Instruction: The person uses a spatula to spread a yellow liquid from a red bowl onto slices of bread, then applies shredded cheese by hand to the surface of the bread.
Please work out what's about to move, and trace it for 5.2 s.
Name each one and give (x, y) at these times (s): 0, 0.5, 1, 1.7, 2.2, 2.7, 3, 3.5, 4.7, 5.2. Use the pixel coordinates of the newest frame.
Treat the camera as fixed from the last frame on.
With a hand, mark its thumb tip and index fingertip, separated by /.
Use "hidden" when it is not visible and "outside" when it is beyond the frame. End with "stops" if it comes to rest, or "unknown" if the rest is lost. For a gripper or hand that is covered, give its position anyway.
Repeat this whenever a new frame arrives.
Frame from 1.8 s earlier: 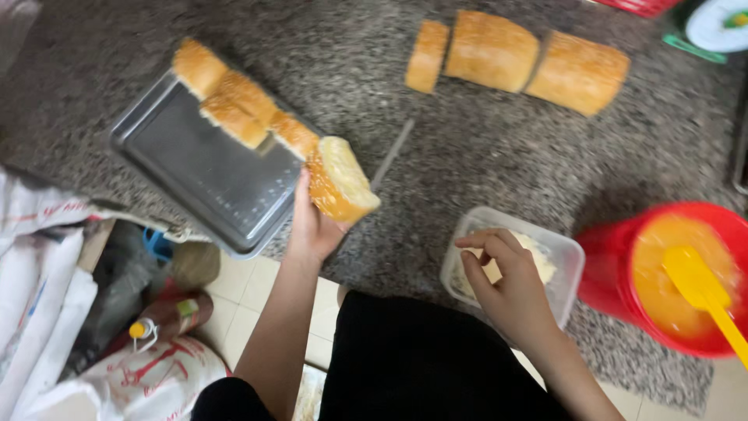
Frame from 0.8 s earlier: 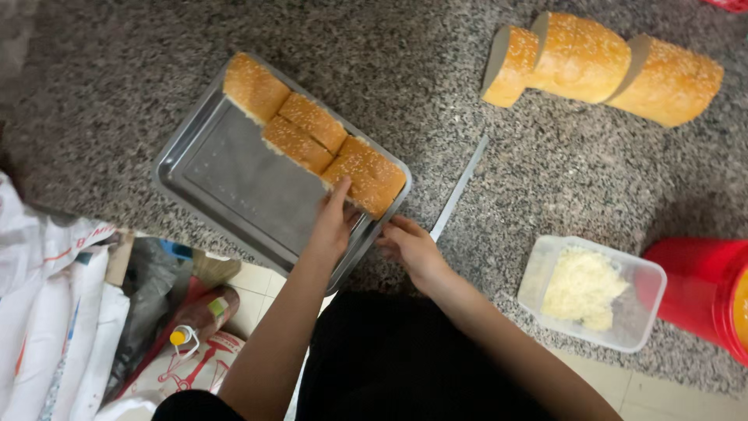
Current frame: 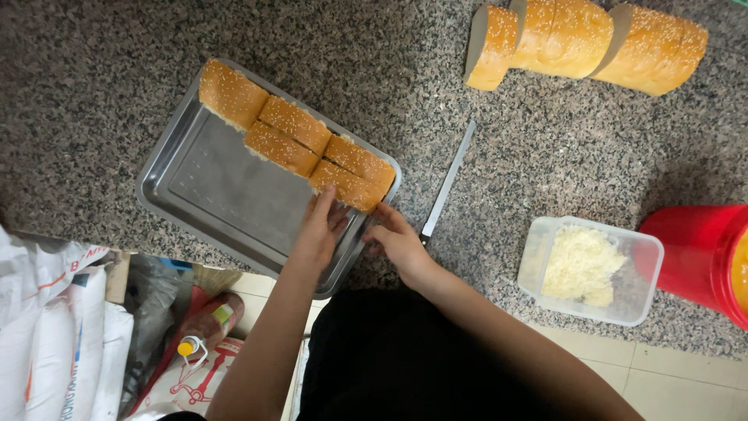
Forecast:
cheese-coated sesame bread slice: (346, 187) (601, 324) stops
thick sesame bread slice: (491, 47) (491, 47) (505, 21) (596, 121) outside outside outside outside outside outside
clear plastic tub of shredded cheese: (589, 270) (589, 270) (589, 270) (589, 270) (589, 270) (589, 270) (638, 313) (595, 310) stops
left hand: (326, 189)/(329, 185) (360, 179)/(341, 155) (521, 51)/(482, 12) (555, 132)/(542, 100) outside (742, 227)/outside outside outside (736, 260)/outside (728, 261)/outside
right hand: (372, 231)/(375, 204) (433, 222)/(427, 210) (546, 204)/(536, 193) (616, 200)/(599, 184) outside outside (697, 366)/(708, 339) (722, 364)/(716, 333) outside outside

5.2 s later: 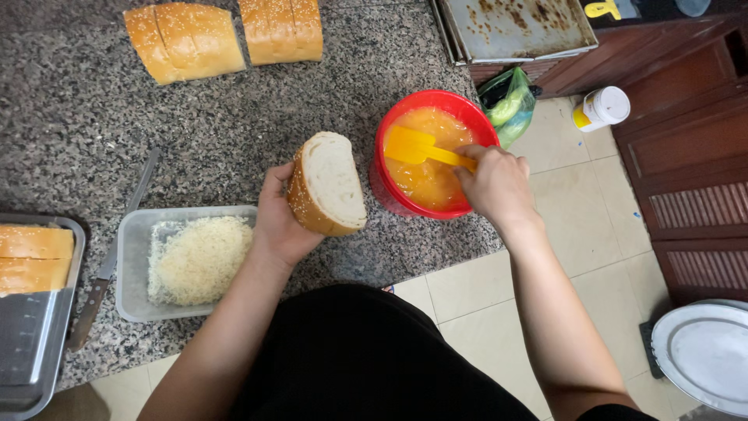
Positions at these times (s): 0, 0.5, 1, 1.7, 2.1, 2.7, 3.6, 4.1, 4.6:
thick sesame bread slice: (327, 184) (331, 185) (334, 187) (353, 179) (346, 176) (334, 181) (337, 188) (337, 190) (344, 192)
yellow spatula: (432, 152) (447, 153) (433, 148) (444, 169) (416, 190) (449, 178) (426, 196) (433, 176) (455, 161)
right hand: (457, 171)/(462, 152) (476, 177)/(476, 162) (460, 170)/(463, 155) (475, 201)/(485, 183) (470, 209)/(460, 204) (478, 203)/(474, 191) (454, 212)/(457, 204) (462, 196)/(468, 189) (478, 184)/(481, 178)

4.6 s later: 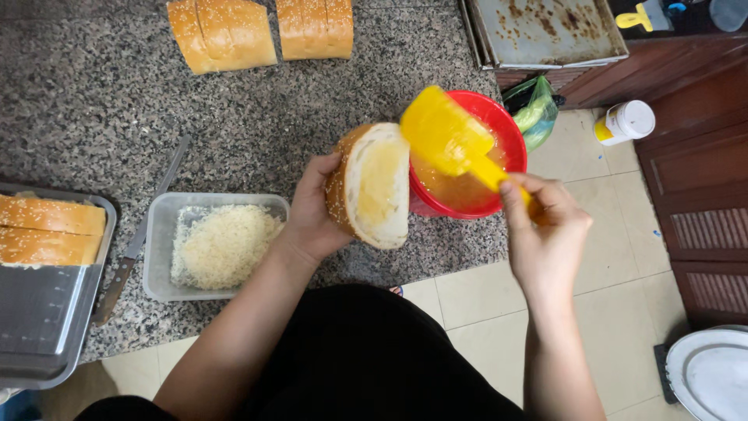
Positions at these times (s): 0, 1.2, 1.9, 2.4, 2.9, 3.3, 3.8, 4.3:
thick sesame bread slice: (369, 185) (383, 188) (388, 175) (384, 204) (384, 212) (383, 213) (389, 209) (403, 202)
yellow spatula: (478, 163) (487, 174) (479, 176) (470, 167) (463, 163) (478, 151) (499, 146) (515, 162)
left hand: (338, 152)/(382, 141) (353, 157)/(396, 149) (356, 160)/(380, 129) (357, 153)/(401, 146) (392, 157)/(440, 187) (392, 162)/(433, 199) (398, 162)/(438, 199) (382, 155)/(423, 158)
right hand: (505, 185)/(508, 179) (518, 193)/(523, 189) (515, 197)/(518, 191) (510, 183)/(513, 173) (512, 168)/(514, 156) (518, 157)/(518, 144) (538, 156)/(545, 142) (545, 176)/(545, 169)

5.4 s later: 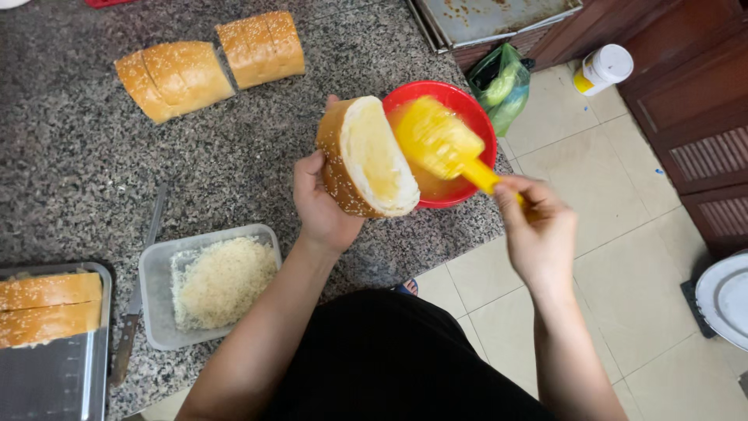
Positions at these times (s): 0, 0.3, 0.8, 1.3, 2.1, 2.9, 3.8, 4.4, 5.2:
thick sesame bread slice: (366, 157) (361, 155) (357, 158) (360, 160) (351, 154) (333, 153) (331, 150) (295, 150) (285, 152)
yellow spatula: (469, 166) (466, 163) (464, 158) (466, 157) (414, 173) (407, 185) (428, 180) (421, 197) (425, 165)
left hand: (319, 149)/(341, 101) (313, 149)/(335, 98) (307, 149)/(330, 99) (310, 149)/(337, 103) (308, 153)/(319, 109) (289, 157)/(285, 112) (278, 151)/(295, 106) (242, 154)/(260, 87) (220, 149)/(243, 81)
right hand: (496, 191)/(494, 184) (499, 187)/(498, 181) (499, 179)/(499, 172) (498, 177)/(496, 169) (460, 209)/(463, 194) (464, 225)/(468, 209) (471, 209)/(476, 198) (452, 212)/(451, 200) (457, 183)/(459, 174)

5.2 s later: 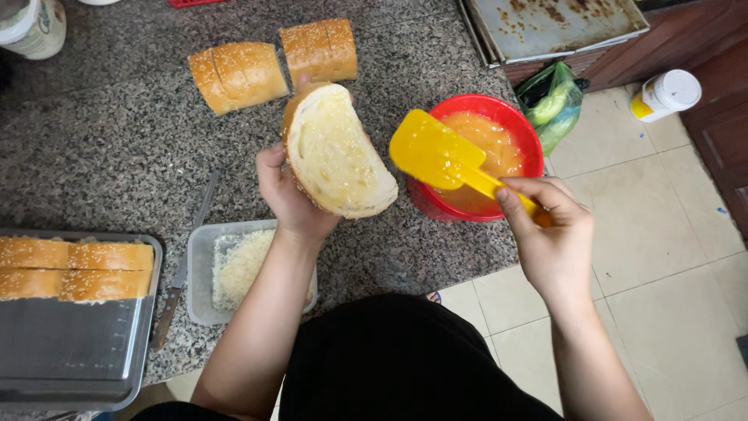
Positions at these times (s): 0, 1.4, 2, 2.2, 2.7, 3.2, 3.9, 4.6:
thick sesame bread slice: (338, 150) (358, 155) (337, 158) (331, 159) (322, 154) (330, 167) (338, 173) (340, 162)
yellow spatula: (470, 173) (424, 205) (442, 213) (460, 208) (483, 180) (477, 162) (467, 154) (423, 177)
left hand: (282, 142)/(307, 83) (332, 134)/(386, 120) (312, 128)/(355, 104) (306, 128)/(353, 108) (290, 129)/(334, 104) (299, 142)/(344, 116) (313, 150)/(351, 124) (307, 147)/(345, 122)
right hand: (501, 192)/(503, 185) (480, 212)/(468, 203) (497, 218)/(485, 212) (518, 212)/(504, 208) (529, 190)/(528, 186) (499, 167)/(499, 169) (488, 153)/(491, 153) (476, 195)/(482, 177)

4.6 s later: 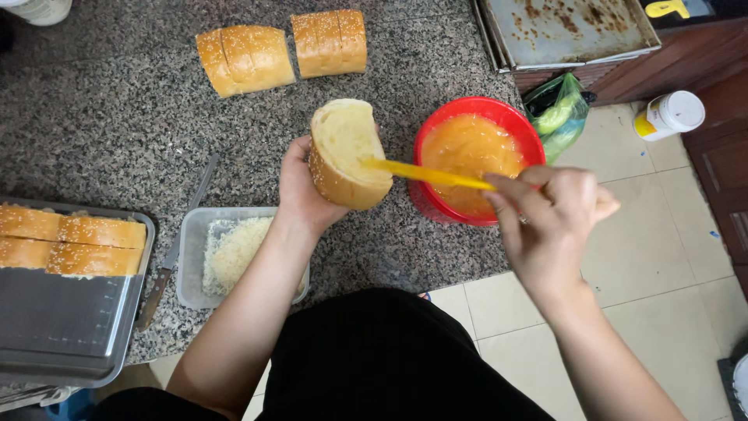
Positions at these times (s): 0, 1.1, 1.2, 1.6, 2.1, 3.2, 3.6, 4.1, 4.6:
thick sesame bread slice: (349, 154) (332, 134) (335, 138) (361, 176) (382, 191) (375, 167) (399, 157) (423, 210) (372, 192)
yellow spatula: (435, 175) (465, 171) (464, 178) (457, 172) (447, 186) (497, 189) (506, 194) (506, 194) (490, 186)
left hand: (317, 137)/(357, 114) (272, 125)/(306, 71) (276, 124)/(314, 75) (326, 142)/(382, 130) (356, 149)/(400, 145) (342, 139)/(386, 129) (371, 151)/(376, 132) (375, 194)/(365, 147) (347, 174)/(376, 169)
right hand: (487, 198)/(495, 180) (496, 183)/(496, 174) (494, 187)/(493, 178) (489, 178)/(485, 171) (478, 187)/(476, 178) (504, 220)/(510, 197) (448, 190)/(416, 167) (455, 163)/(425, 156) (483, 168)/(507, 148)

